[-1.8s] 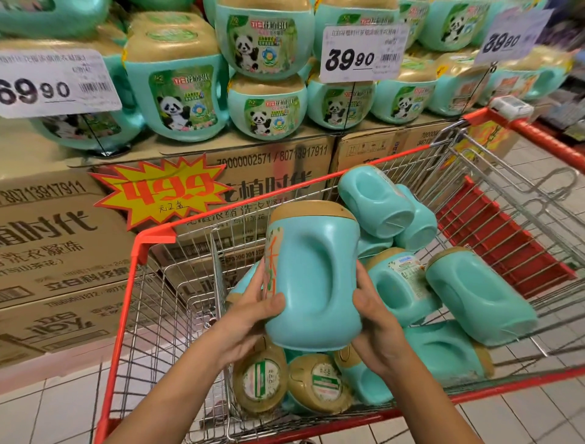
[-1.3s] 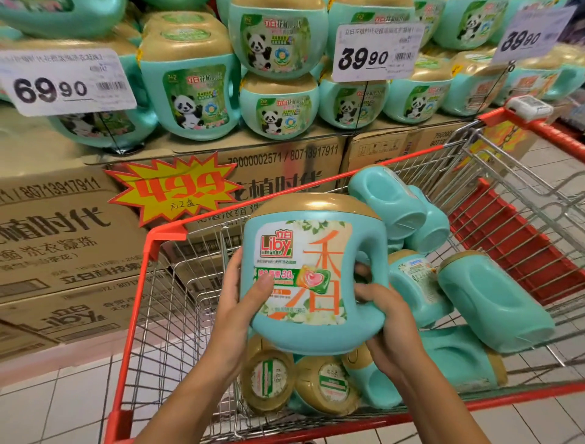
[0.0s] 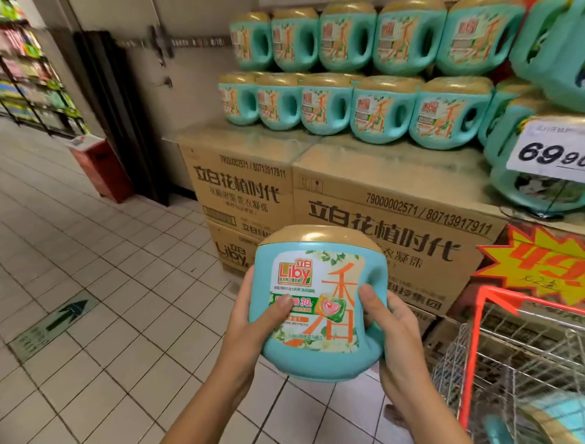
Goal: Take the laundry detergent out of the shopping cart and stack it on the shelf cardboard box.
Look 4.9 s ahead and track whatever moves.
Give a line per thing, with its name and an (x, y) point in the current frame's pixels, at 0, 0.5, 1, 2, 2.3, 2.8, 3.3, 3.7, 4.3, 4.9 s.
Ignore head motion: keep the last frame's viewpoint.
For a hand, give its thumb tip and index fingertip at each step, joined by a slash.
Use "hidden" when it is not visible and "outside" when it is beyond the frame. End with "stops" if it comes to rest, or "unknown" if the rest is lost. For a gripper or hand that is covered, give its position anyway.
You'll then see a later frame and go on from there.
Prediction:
teal detergent tub with gold lid: (320, 302) (361, 171) (414, 136) (442, 123) (440, 123) (446, 123) stops
left hand: (294, 307)/(279, 267) (353, 174)/(339, 153) (399, 155)/(386, 122) (419, 151)/(406, 129) (409, 149)/(401, 137) (422, 211)/(430, 204) outside outside unknown
right hand: (354, 294)/(350, 291) (384, 175)/(394, 175) (424, 150)/(452, 130) (450, 147)/(473, 149) (452, 153)/(469, 153) (498, 289)/(497, 279) outside unknown

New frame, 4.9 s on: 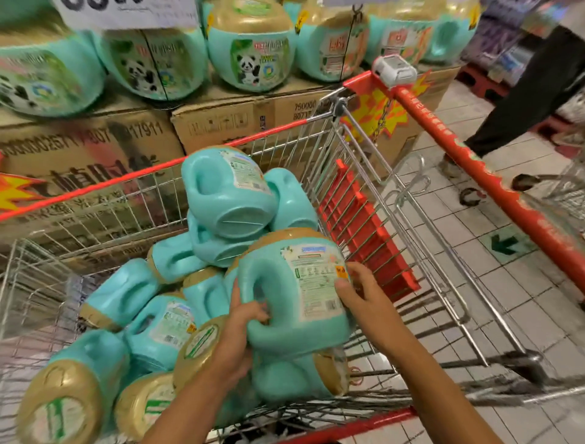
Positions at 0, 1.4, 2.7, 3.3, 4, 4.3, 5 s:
teal detergent tub with gold lid: (294, 293) (181, 276) hidden hidden outside outside outside
left hand: (267, 319)/(274, 284) (137, 323)/(118, 250) unknown
right hand: (330, 277)/(332, 269) (224, 255)/(220, 242) unknown

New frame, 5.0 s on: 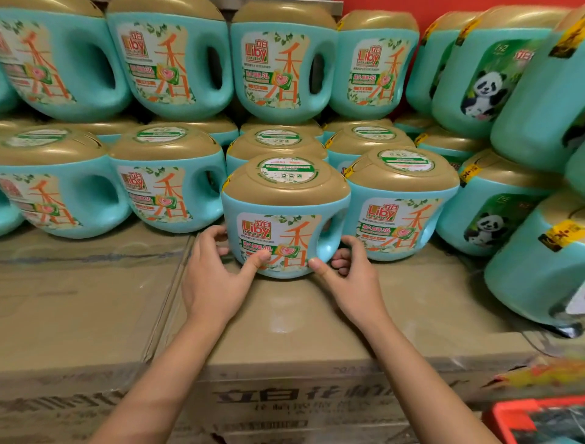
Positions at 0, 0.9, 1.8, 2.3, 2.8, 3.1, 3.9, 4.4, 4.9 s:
left hand: (264, 250)/(226, 234) outside outside outside outside outside outside outside unknown

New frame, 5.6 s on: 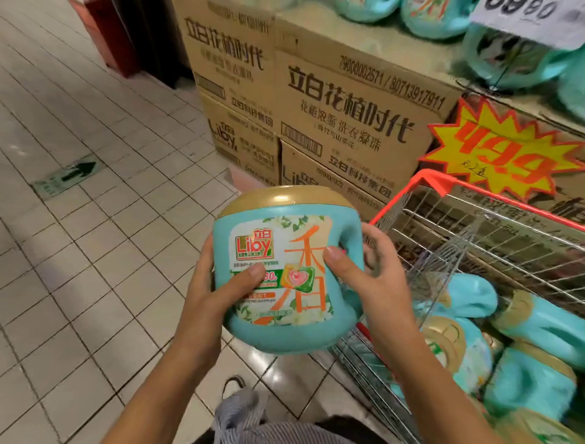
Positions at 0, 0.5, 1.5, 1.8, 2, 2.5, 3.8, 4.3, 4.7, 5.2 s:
teal detergent tub with gold lid: (367, 8) (367, 8) (367, 8) (367, 8) (367, 8) outside outside stops
teal detergent tub with gold lid: (289, 269) (196, 162) outside outside outside outside outside hidden hidden hidden
left hand: (259, 278)/(243, 231) (176, 167)/(187, 151) outside outside outside outside outside (269, 120)/(272, 117) (291, 208)/(294, 208) (407, 291)/(419, 296)
right hand: (316, 253)/(343, 222) (227, 159)/(265, 147) outside outside outside outside (340, 28)/(340, 14) (270, 188)/(271, 181) (264, 310)/(270, 298) outside/(448, 434)

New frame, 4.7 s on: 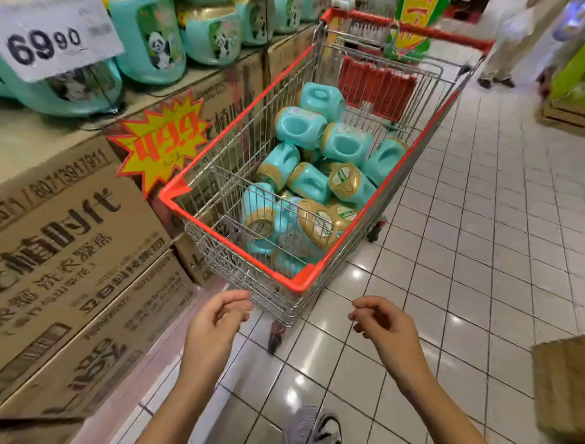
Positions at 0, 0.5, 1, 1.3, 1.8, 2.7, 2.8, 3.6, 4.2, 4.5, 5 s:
teal detergent tub with gold lid: (301, 127) (301, 127) (301, 127) (301, 127) (301, 126) (318, 104) (323, 107) (345, 115) (354, 236) (350, 402) outside
left hand: (244, 307)/(252, 299) (315, 207)/(321, 199) (304, 135)/(306, 129) (303, 129)/(302, 129) (301, 131)/(295, 136) (324, 124)/(321, 115) (334, 123)/(324, 116) (339, 103)/(320, 123) (375, 254)/(350, 259) outside outside
right hand: (359, 315)/(351, 308) (398, 199)/(395, 192) (367, 110)/(365, 104) (334, 109)/(332, 105) (321, 125)/(320, 119) (329, 99)/(318, 86) (326, 110)/(321, 92) (351, 83)/(338, 89) (331, 191)/(331, 208) (312, 361)/(310, 355) outside

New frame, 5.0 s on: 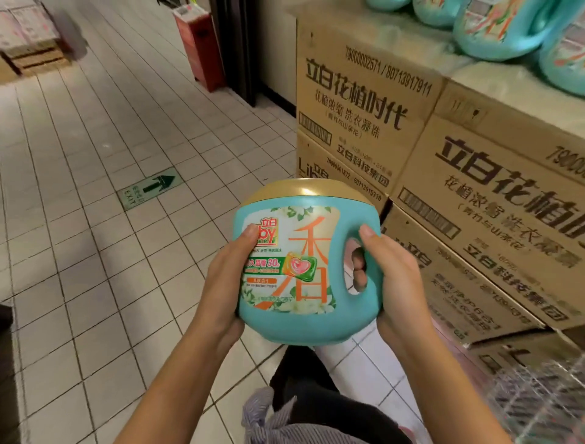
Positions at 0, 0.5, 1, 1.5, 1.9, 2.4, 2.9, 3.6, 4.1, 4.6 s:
teal detergent tub with gold lid: (505, 26) (505, 26) (505, 26) (505, 26) (505, 26) (518, 3) outside outside outside hidden
teal detergent tub with gold lid: (307, 261) (329, 96) (355, 1) outside outside outside outside outside outside hidden
left hand: (263, 233)/(280, 236) (305, 82)/(306, 98) outside/(342, 3) outside outside (395, 22)/outside (403, 20)/outside (399, 9)/outside (374, 89)/(381, 85) (373, 216)/(378, 219)
right hand: (363, 231)/(358, 256) (372, 70)/(367, 93) outside outside outside (473, 27)/(538, 10) (466, 23)/(521, 15) (478, 26)/(521, 25) (400, 158)/(399, 150) (333, 318)/(340, 311)

